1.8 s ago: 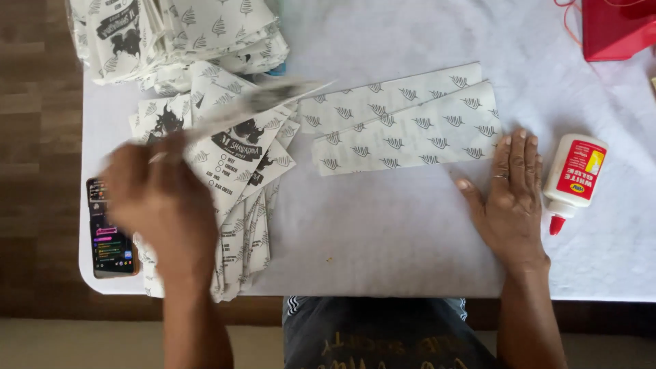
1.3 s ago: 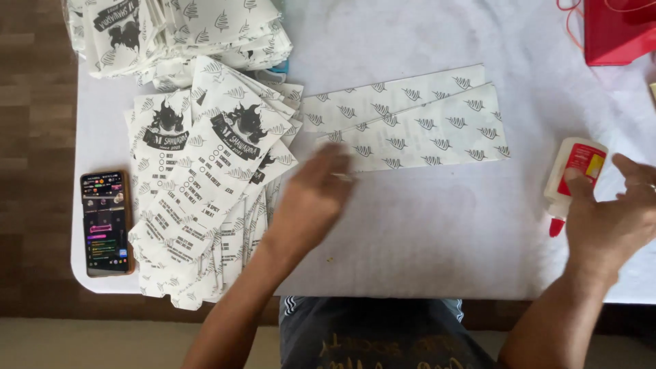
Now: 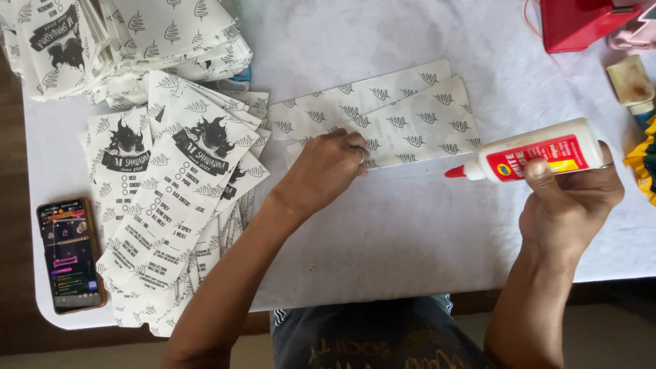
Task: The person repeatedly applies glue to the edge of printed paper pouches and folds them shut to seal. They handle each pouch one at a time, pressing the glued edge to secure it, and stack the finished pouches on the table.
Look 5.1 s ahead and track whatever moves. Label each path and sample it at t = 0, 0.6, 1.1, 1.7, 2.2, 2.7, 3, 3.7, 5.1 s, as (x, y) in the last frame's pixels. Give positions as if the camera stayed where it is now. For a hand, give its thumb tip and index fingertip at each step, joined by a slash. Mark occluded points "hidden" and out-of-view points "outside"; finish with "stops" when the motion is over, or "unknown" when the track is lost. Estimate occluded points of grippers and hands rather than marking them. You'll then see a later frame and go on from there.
white glue bottle: (533, 157) (454, 152) (564, 145) (421, 155) (361, 160) (554, 162) (559, 166) stops
printed paper pouch: (387, 138) (386, 135) (387, 140) (380, 134) (392, 128) (388, 135) (391, 133) (388, 137) (117, 156)
left hand: (362, 167)/(355, 167) (350, 145)/(353, 147) (351, 145)/(355, 144) (351, 135)/(353, 139) (356, 128)/(356, 141) (356, 154)/(359, 150) (367, 151)/(354, 122) (367, 155)/(351, 125) (95, 233)/(101, 203)
right hand: (533, 161)/(557, 161) (445, 158)/(477, 153) (560, 139)/(600, 143) (417, 159)/(447, 153) (372, 165)/(392, 152) (565, 157)/(596, 126) (365, 220)/(379, 164) (440, 185)/(483, 139) (443, 186)/(481, 142)

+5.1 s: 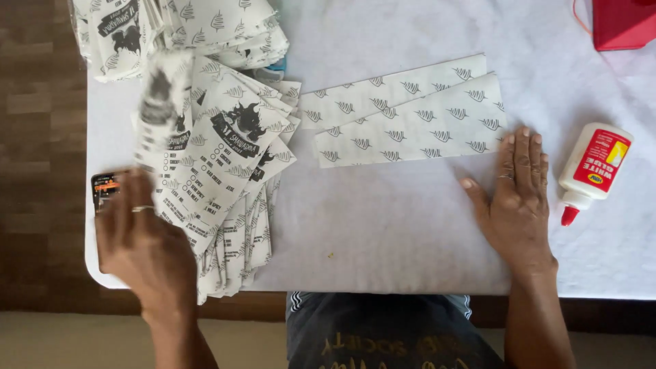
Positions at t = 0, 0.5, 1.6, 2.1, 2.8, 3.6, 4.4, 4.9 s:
white glue bottle: (596, 167) (596, 167) (478, 149) (549, 143) (535, 142) (414, 138) (594, 167) (594, 167)
printed paper pouch: (159, 128) (179, 182) stops
printed paper pouch: (412, 127) (413, 127) (412, 124) (406, 124) (405, 123) (404, 112) (417, 124) (405, 98)
left hand: (136, 196)/(143, 169) (374, 156)/(377, 150) (378, 131)/(373, 142) (379, 127)/(375, 130) (380, 118)/(377, 128) (382, 113)/(379, 127) (398, 146)/(379, 112) (321, 124)/(316, 129)
right hand: (466, 181)/(510, 138) (588, 170)/(653, 157) (456, 160)/(496, 150) (528, 143)/(575, 147) (521, 143)/(563, 148) (415, 144)/(435, 131) (405, 200)/(431, 148) (489, 174)/(532, 136)

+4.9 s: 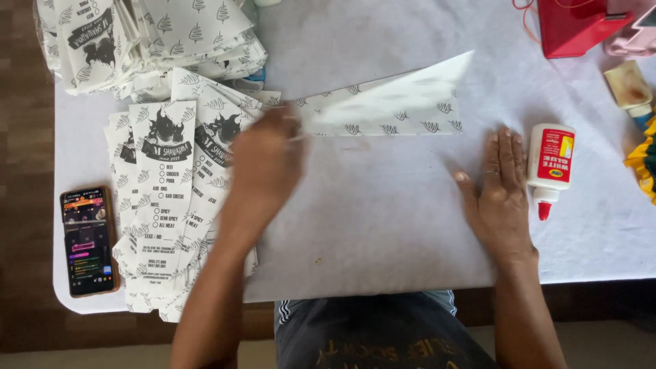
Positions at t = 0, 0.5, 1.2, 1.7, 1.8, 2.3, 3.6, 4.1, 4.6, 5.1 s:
white glue bottle: (550, 164) (550, 164) (549, 166) (575, 157) (534, 155) (485, 144) (359, 155) (560, 157) stops
printed paper pouch: (379, 105) (181, 187) (177, 191) stops
printed paper pouch: (384, 125) (384, 125) (379, 104) (401, 130) (401, 129) (400, 124) (395, 120) (392, 132) (397, 131) (403, 131)
left hand: (301, 132)/(295, 137) (223, 194)/(168, 176) (335, 132)/(346, 123) (351, 157)/(365, 159) (360, 144)/(362, 152) (377, 123)/(358, 132) (384, 112)/(352, 114) (372, 182)/(384, 164) (355, 183)/(363, 178) (388, 150)/(363, 107)
right hand: (460, 173)/(495, 136) (537, 157)/(567, 133) (535, 165)/(557, 169) (558, 156)/(578, 151) (518, 159)/(551, 155) (466, 151)/(502, 147) (358, 164)/(381, 160) (571, 154)/(594, 136) (432, 181)/(467, 134) (465, 176)/(506, 133)

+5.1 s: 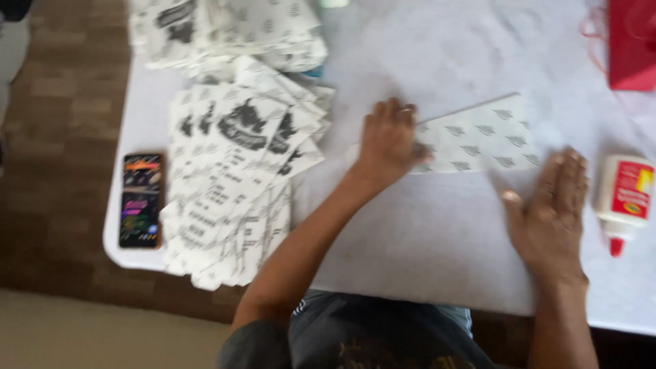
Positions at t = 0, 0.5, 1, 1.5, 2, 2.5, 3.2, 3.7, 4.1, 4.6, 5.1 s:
printed paper pouch: (451, 141) (280, 150) (244, 165) (252, 153) (263, 164) (263, 164) (263, 164) (263, 164) (263, 164) (266, 160) (281, 157)
stack of printed paper pouches: (241, 176) (241, 176) (241, 176) (241, 176) (241, 176) (241, 176) (241, 176) (241, 176) (241, 176) (257, 171) (266, 168)
left hand: (430, 159)/(411, 114) (255, 154)/(249, 136) (235, 147)/(195, 147) (226, 97)/(197, 121) (131, 140)/(115, 147) (140, 159)/(131, 155) (135, 178)/(120, 173) (150, 205)/(124, 184) (147, 208)/(121, 185) (223, 144)/(197, 138) (264, 140)/(213, 150)

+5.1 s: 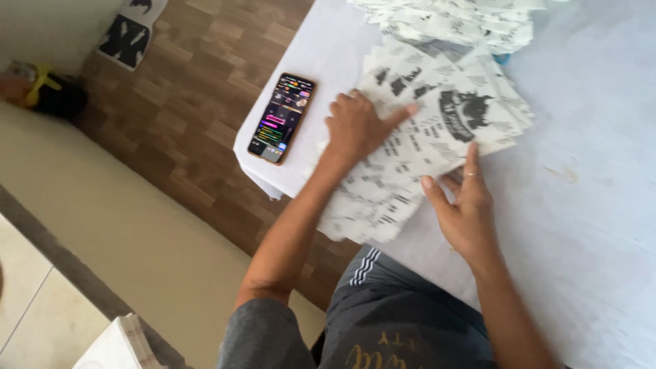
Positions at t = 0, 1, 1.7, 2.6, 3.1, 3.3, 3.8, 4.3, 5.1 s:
printed paper pouch: (430, 133) (442, 140) (453, 146) (463, 147) hidden hidden hidden hidden hidden
stack of printed paper pouches: (412, 138) (427, 153) (435, 157) (441, 164) (432, 77) (394, 85) (391, 145) (409, 157) (413, 161)
printed paper pouch: hidden hidden hidden hidden hidden hidden hidden (470, 161) (545, 204)
left hand: (417, 112)/(355, 104) (416, 149)/(385, 136) (426, 163)/(394, 106) (435, 180)/(401, 122) (369, 155)/(401, 88) (383, 137)/(401, 104) (398, 163)/(375, 129) (461, 189)/(458, 145) (485, 203)/(496, 183)
right hand: (422, 180)/(473, 149) (437, 192)/(481, 158) (448, 198)/(483, 161) (452, 204)/(486, 166) (445, 203)/(467, 156) (461, 194)/(467, 151) (443, 207)/(453, 169) (460, 218)/(487, 184) (526, 261)/(547, 257)

